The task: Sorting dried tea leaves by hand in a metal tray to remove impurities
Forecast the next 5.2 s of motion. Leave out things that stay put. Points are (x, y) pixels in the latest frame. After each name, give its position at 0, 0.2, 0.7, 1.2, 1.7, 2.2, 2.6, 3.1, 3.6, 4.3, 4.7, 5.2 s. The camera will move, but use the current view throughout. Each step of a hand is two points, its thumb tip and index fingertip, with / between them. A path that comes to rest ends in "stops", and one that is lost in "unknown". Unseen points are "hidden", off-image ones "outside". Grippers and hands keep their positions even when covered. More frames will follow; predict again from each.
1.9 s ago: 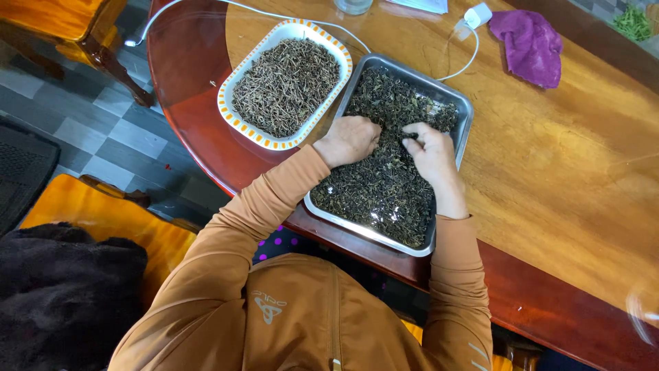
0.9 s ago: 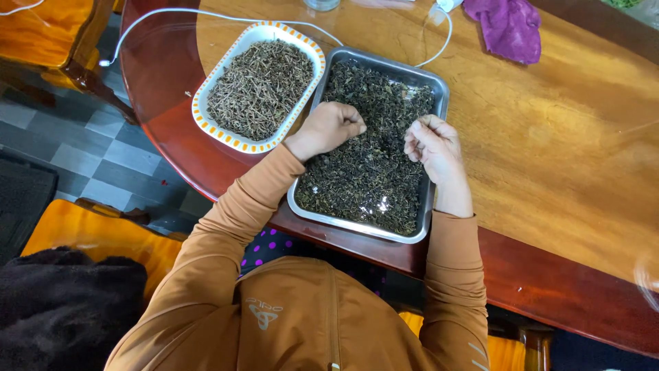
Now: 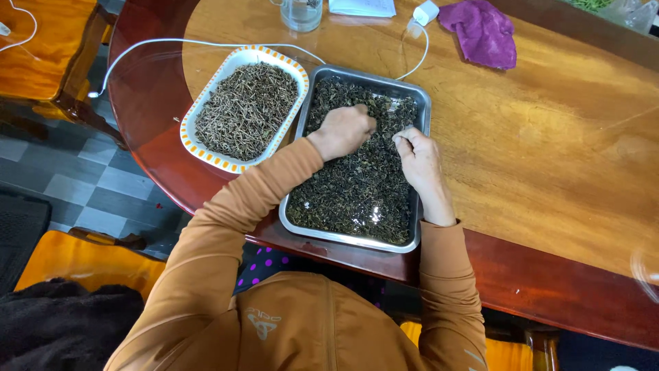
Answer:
left hand: (369, 137)/(370, 134) (364, 134)/(363, 131) (359, 131)/(362, 135) (363, 128)/(362, 130) (354, 121)/(355, 130) (355, 115)/(357, 119) (353, 130)/(359, 129) (351, 130)/(360, 129) (363, 156)/(372, 155) (365, 176)/(368, 176) (363, 154)/(361, 152) (351, 118)/(355, 114)
right hand: (398, 138)/(392, 137) (398, 139)/(392, 138) (407, 142)/(401, 141) (375, 161)/(371, 155) (380, 152)/(379, 153) (370, 172)/(367, 170) (374, 172)/(371, 170) (357, 176)/(357, 171) (386, 159)/(384, 158) (388, 155)/(386, 154) (390, 173)/(390, 167) (383, 169)/(382, 165)

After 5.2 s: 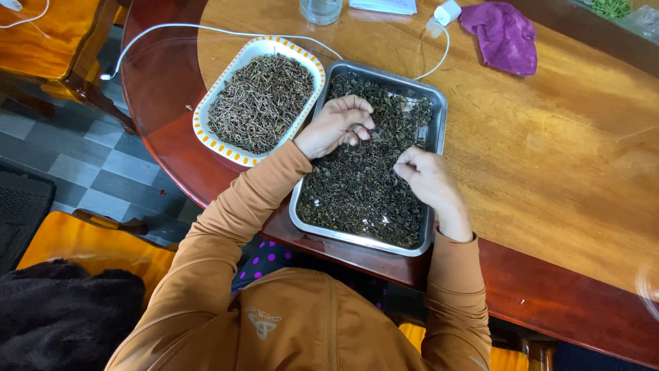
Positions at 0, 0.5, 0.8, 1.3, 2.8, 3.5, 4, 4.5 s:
left hand: (368, 115)/(372, 112) (365, 148)/(361, 142) (361, 146)/(358, 146) (367, 120)/(371, 121) (381, 130)/(381, 130) (375, 113)/(373, 114) (374, 139)/(374, 135) (372, 143)/(372, 142)
right hand: (397, 169)/(396, 166) (420, 152)/(421, 145) (402, 151)/(396, 149) (394, 164)/(390, 170) (396, 158)/(395, 159) stops

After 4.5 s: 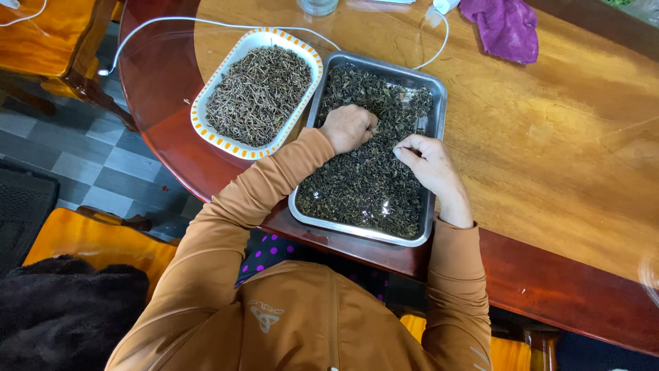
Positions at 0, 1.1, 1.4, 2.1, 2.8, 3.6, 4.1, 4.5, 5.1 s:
left hand: (371, 135)/(372, 135) (371, 112)/(372, 113) (377, 122)/(377, 119) (379, 132)/(376, 132) (374, 132)/(371, 133) (374, 121)/(379, 116) (381, 141)/(382, 140) (362, 141)/(366, 135) (364, 139)/(366, 135)
right hand: (396, 149)/(395, 147) (388, 143)/(384, 139) (398, 138)/(397, 140) (407, 139)/(407, 139) (404, 147)/(403, 144) (389, 162)/(384, 160) (411, 148)/(415, 146) (424, 143)/(416, 138) (409, 159)/(394, 155)

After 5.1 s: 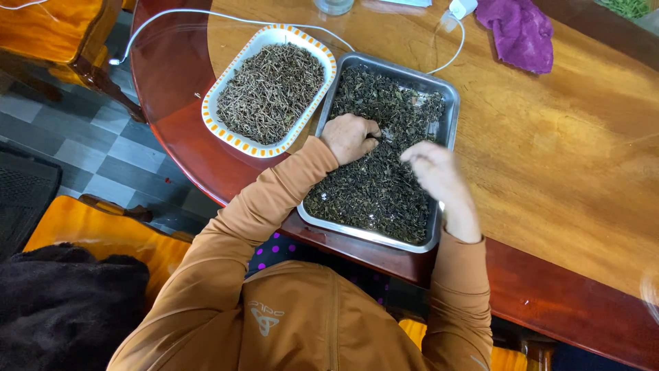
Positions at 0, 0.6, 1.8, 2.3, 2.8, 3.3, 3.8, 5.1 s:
small bunch of dried tea stems: hidden hidden (374, 132) (372, 131) (371, 130) hidden hidden (387, 133)
left hand: (374, 142)/(376, 137) (375, 142)/(376, 136) (378, 137)/(378, 136) (377, 137)/(377, 136) (377, 137)/(378, 134) (390, 138)/(390, 135) (391, 148)/(390, 145) (390, 135)/(393, 134)
right hand: (420, 164)/(404, 160) (412, 152)/(408, 155) (379, 171)/(375, 166) (392, 165)/(388, 166) (408, 148)/(403, 153) (415, 142)/(408, 141) (410, 147)/(406, 146) (410, 148)/(408, 146)

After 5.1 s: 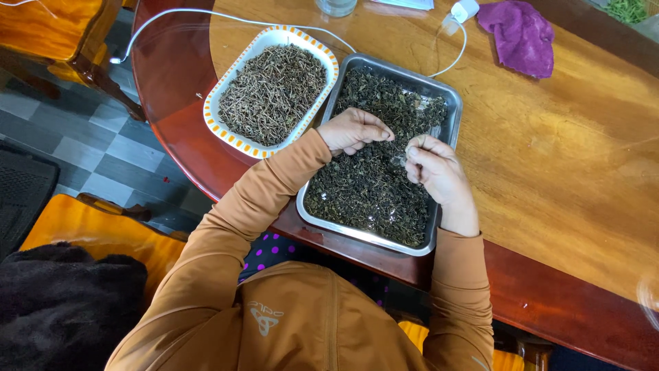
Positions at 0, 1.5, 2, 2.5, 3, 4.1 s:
small bunch of dried tea stems: (387, 135) hidden hidden hidden (363, 132) hidden
left hand: (390, 136)/(393, 136) (375, 159)/(376, 154) (377, 149)/(375, 148) (383, 136)/(385, 139) (380, 122)/(384, 125) (380, 191)/(385, 176)
right hand: (410, 150)/(408, 148) (396, 155)/(392, 155) (405, 190)/(405, 184) (412, 160)/(408, 167) (420, 151)/(410, 159) (401, 164)/(403, 161)

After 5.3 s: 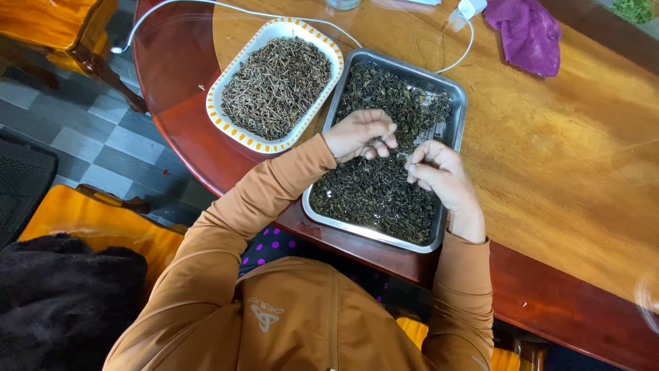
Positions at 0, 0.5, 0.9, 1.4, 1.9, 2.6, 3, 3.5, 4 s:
left hand: (395, 128)/(396, 131) (392, 136)/(395, 130) (386, 184)/(391, 175) (379, 180)/(380, 177) (383, 174)/(382, 178) (381, 183)/(384, 182) (384, 177)/(388, 176) (395, 152)/(396, 152) (386, 135)/(391, 127)
right hand: (410, 167)/(413, 160) (389, 179)/(384, 177) (416, 158)/(419, 155) (393, 180)/(388, 174) (409, 163)/(410, 160) (412, 156)/(412, 152) (407, 161)/(405, 156) (406, 159)/(406, 159) (415, 160)/(414, 155)

